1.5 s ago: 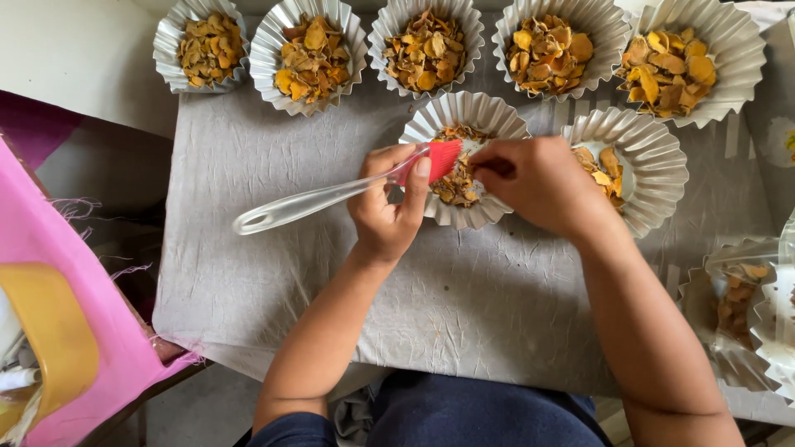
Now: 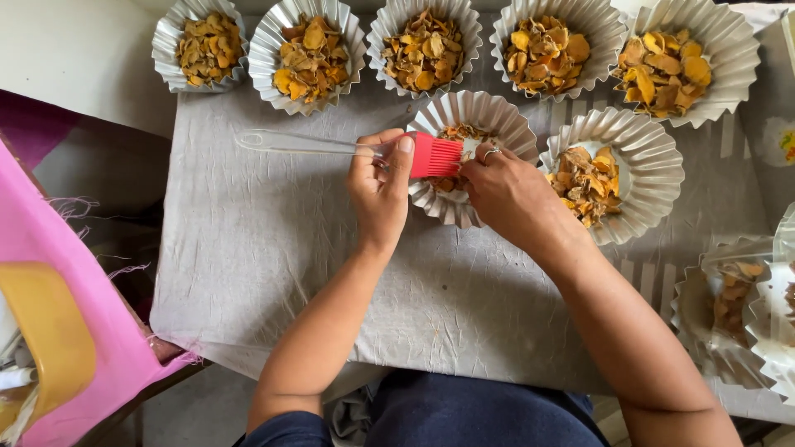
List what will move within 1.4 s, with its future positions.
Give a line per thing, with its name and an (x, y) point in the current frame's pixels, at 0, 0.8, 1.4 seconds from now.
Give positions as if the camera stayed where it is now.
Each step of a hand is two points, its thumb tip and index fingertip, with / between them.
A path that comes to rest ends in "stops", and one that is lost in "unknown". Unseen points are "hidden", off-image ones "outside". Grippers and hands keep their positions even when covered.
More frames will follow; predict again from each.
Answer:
red silicone brush with clear handle: (352, 149) (373, 181) (341, 172)
bunch of dried turmeric slices: (457, 183) (490, 149) hidden
left hand: (409, 144)/(403, 138) (433, 170)/(422, 156) (410, 159)/(401, 142)
right hand: (469, 186)/(471, 177) (495, 166)/(490, 157) (533, 171)/(532, 154)

